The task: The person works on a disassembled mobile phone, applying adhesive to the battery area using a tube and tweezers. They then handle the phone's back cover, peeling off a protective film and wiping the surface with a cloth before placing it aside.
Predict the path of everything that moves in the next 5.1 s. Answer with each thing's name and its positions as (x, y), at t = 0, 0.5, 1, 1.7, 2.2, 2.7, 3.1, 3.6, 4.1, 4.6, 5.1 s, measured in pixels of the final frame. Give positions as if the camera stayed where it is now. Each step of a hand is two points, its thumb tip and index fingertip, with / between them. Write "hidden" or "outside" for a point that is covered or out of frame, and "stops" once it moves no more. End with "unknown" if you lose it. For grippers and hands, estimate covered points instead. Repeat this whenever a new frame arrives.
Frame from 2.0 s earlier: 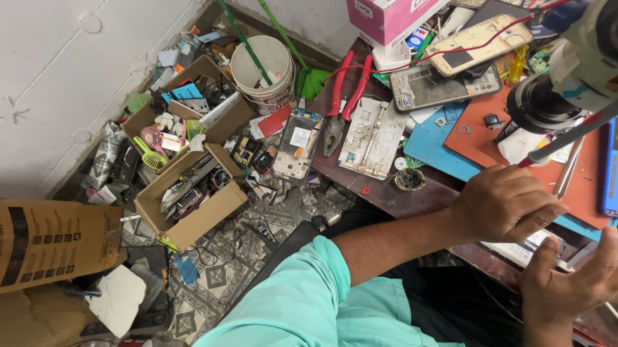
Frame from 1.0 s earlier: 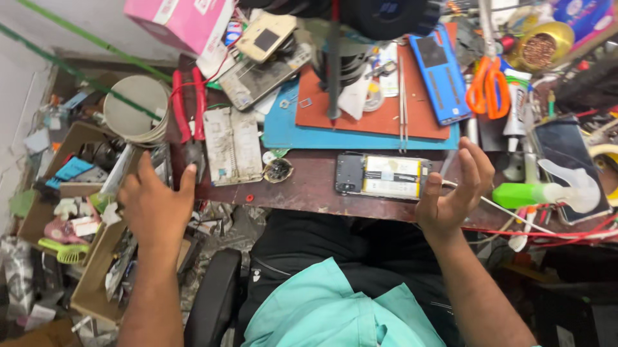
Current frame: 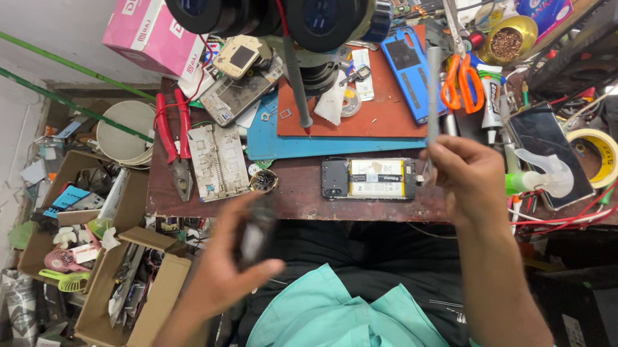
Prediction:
black and silver phone frame: (255, 234) (380, 287) (376, 252) (371, 249) (355, 203) (375, 167) (411, 235) (407, 247) (407, 240) (406, 234) (410, 235)
curved metal tweezers: (433, 111) (495, 172) (490, 206) (507, 180) (540, 196) (474, 228) (505, 246) (508, 213) (505, 312) (475, 319) (470, 317)
left hand: (275, 263)/(254, 196) (399, 236)/(387, 212) (372, 202)/(372, 196) (393, 199)/(381, 197) (338, 132)/(364, 158) (353, 154)/(356, 138) (410, 247)/(400, 225) (399, 277)/(382, 264) (375, 269)/(378, 260) (372, 262)/(380, 256) (378, 272)/(383, 264)
right hand: (435, 147)/(428, 140) (456, 193)/(463, 158) (414, 203)/(445, 194) (492, 182)/(494, 179) (504, 195)/(514, 179) (427, 200)/(461, 208) (454, 225)/(494, 247) (540, 298)/(550, 269) (477, 317)/(493, 291) (439, 307)/(459, 291) (429, 306)/(448, 288)

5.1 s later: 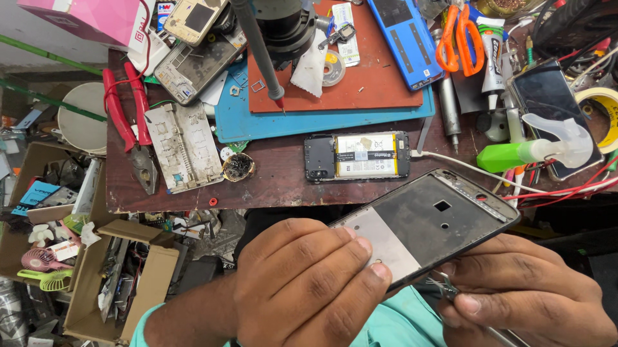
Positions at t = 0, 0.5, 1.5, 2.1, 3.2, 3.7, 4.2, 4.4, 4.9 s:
black and silver phone frame: (413, 231) (410, 233) (411, 251) (411, 252) (390, 205) (392, 199) (389, 208) (390, 207) (395, 213)
curved metal tweezers: (492, 330) (492, 327) (452, 312) (455, 316) (516, 283) (511, 290) (490, 305) (495, 304) (508, 287)
left hand: (372, 275)/(378, 268) (368, 274)/(378, 269) (374, 277)/(374, 291) (365, 281)/(377, 297) (407, 240)/(357, 248) (404, 233)/(362, 238) (356, 249)/(362, 246) (373, 243)/(358, 248) (365, 249)/(360, 254)
right hand: (434, 306)/(459, 287) (434, 295)/(454, 283) (473, 319)/(459, 298) (470, 326)/(478, 318) (437, 262)/(448, 254) (437, 261)/(452, 243) (423, 271)/(441, 257) (432, 276)/(447, 258) (449, 278)/(447, 269)

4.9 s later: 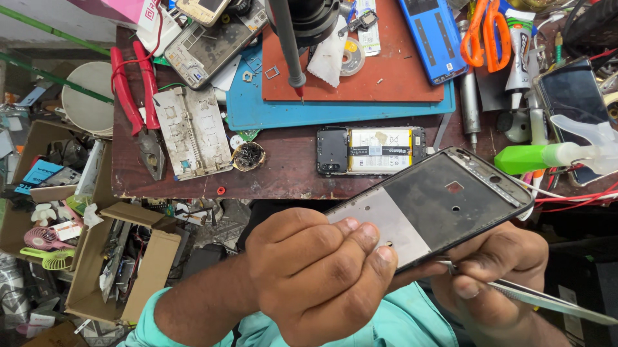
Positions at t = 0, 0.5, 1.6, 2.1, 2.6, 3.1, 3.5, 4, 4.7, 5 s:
black and silver phone frame: (420, 215) (421, 217) (423, 216) (423, 216) (364, 166) (397, 259) (383, 254) (380, 256) (404, 206) (367, 139)
curved metal tweezers: (531, 297) (508, 319) (519, 321) (542, 321) (490, 187) (456, 103) (447, 66) (442, 35) stops
thin black plastic strip: (442, 129) (442, 129) (442, 129) (442, 129) (442, 129) (442, 129) (442, 129) (442, 129) (436, 149) (432, 161)
left hand: (386, 250)/(382, 256) (376, 254)/(380, 262) (380, 248)/(381, 259) (386, 250)/(384, 259) (367, 221)/(321, 190) (400, 261)/(385, 236) (386, 255)/(377, 232) (386, 260)/(378, 233) (393, 205)/(374, 186) (370, 159)/(335, 153)
right hand: (467, 283)/(465, 274) (455, 281)/(476, 276) (437, 278)/(467, 276) (444, 286)/(460, 277) (527, 283)/(556, 266) (462, 134)/(473, 106) (467, 93)/(489, 56) (486, 50)/(487, 29) (449, 138)/(465, 104) (444, 159)/(434, 132)

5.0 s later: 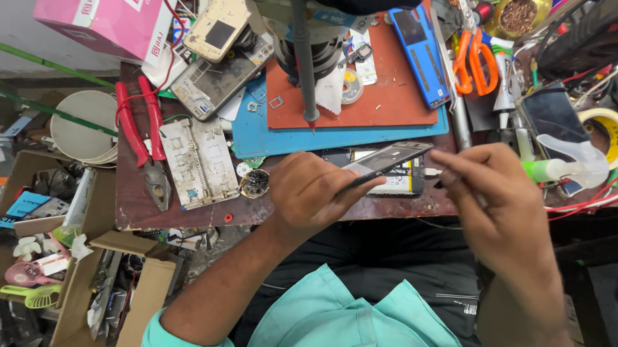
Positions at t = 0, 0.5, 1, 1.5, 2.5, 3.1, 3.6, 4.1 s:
black and silver phone frame: (379, 165) (387, 172) (388, 171) (388, 174) (385, 174) (385, 179) (387, 180) (381, 175)
thin black plastic strip: (439, 182) (417, 192) (408, 193) (406, 197) (405, 198) (404, 201) (401, 204) (399, 197)
left hand: (382, 183)/(350, 180) (392, 201)/(364, 195) (374, 203)/(367, 192) (364, 208)/(370, 198) (362, 213)/(370, 199) (363, 216)/(372, 201) (363, 214)/(371, 203) (371, 203)/(360, 196)
right hand: (449, 179)/(438, 155) (418, 208)/(419, 177) (413, 206)/(416, 194) (410, 204)/(418, 202) (408, 203)/(418, 204) (406, 207)/(412, 206) (405, 207)/(407, 210) (408, 203)/(411, 200)

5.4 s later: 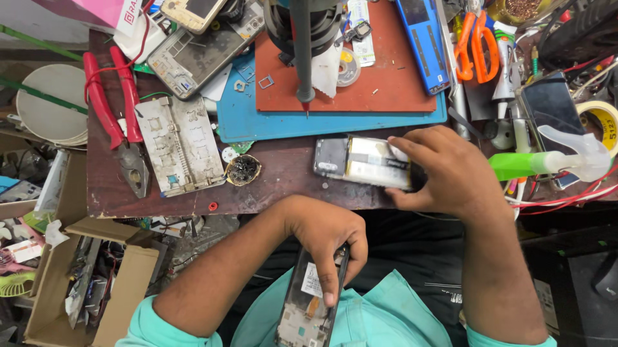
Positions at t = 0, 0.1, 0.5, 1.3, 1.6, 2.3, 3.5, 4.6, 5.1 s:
black and silver phone frame: (311, 297) (311, 299) (309, 304) (310, 302) (312, 299) (377, 153) (378, 147) (378, 139) (372, 143)
open phone with exposed battery: (367, 162) (370, 152) (372, 144) (371, 178) (376, 180) stops
left hand: (328, 305)/(336, 289) (328, 303)/(335, 287) (323, 301)/(331, 285) (326, 304)/(328, 288) (326, 302)/(330, 285) (373, 164)/(355, 150) (373, 161)/(356, 149) (375, 166)/(360, 155) (374, 168)/(360, 162)
right hand: (395, 188)/(392, 141) (402, 175)/(398, 141) (414, 139)/(418, 130) (389, 199)/(387, 183) (398, 189)/(398, 179) (423, 146)/(433, 144) (436, 148)/(435, 131) (393, 163)/(396, 150) (389, 170)/(389, 158)

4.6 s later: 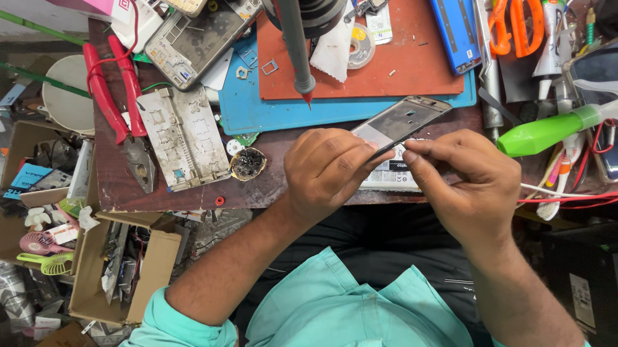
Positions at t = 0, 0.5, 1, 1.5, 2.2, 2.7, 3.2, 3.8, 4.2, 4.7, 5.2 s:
black and silver phone frame: (394, 129) (387, 133) (385, 139) (384, 141) (381, 133) (380, 133) (388, 147) (391, 131) (384, 130) stops
left hand: (390, 158)/(373, 147) (389, 161)/(372, 155) (387, 164)/(369, 164) (384, 164)/(360, 168) (383, 159)/(353, 161) (384, 161)/(356, 165) (386, 169)/(357, 171) (372, 159)/(367, 159) (370, 163)/(374, 161) (370, 174)/(376, 164) (378, 161)/(371, 162)
right hand: (411, 155)/(415, 140) (407, 162)/(407, 149) (402, 167)/(400, 161) (395, 171)/(391, 168) (390, 169)/(390, 155) (393, 170)/(394, 156) (392, 173)/(391, 165) (389, 160)/(388, 158) (394, 158)/(399, 157) (398, 158)/(406, 161) (414, 154)/(421, 157)

